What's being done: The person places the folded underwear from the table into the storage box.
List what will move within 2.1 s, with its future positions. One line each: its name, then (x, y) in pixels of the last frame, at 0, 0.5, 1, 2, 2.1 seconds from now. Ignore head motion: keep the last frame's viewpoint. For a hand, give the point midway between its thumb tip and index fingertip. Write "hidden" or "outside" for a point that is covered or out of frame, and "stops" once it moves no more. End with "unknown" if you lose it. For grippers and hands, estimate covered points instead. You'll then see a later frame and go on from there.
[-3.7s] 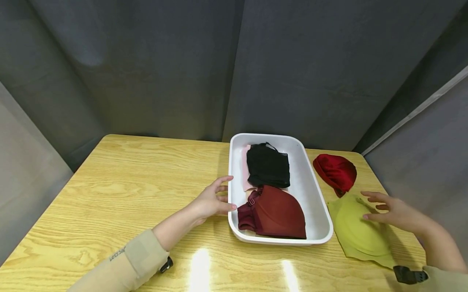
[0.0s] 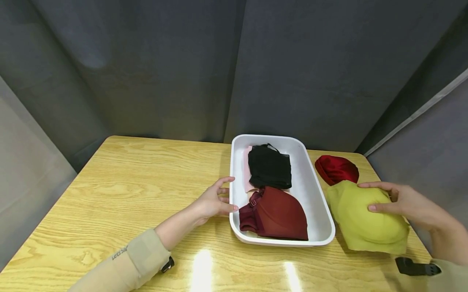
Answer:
folded yellow bra: (367, 215) (368, 205) (362, 195) (327, 186) (323, 188)
right hand: (367, 195) (370, 183) (366, 174) (336, 168) (331, 169)

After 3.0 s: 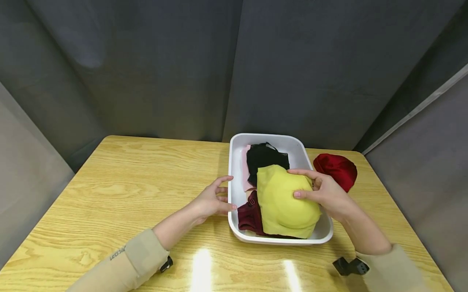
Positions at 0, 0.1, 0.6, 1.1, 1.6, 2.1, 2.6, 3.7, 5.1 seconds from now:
folded yellow bra: (287, 201) (285, 203) (279, 207) stops
right hand: (295, 183) (292, 184) (286, 189) (285, 190) (285, 192) (284, 194) (283, 195) (293, 179) (335, 157)

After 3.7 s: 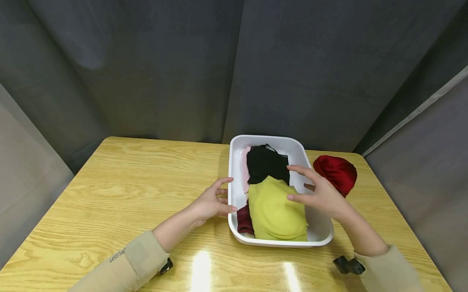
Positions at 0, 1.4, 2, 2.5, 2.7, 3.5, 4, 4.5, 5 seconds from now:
right hand: (293, 181) (335, 158) (345, 158) (352, 160) (354, 161) (350, 163) stops

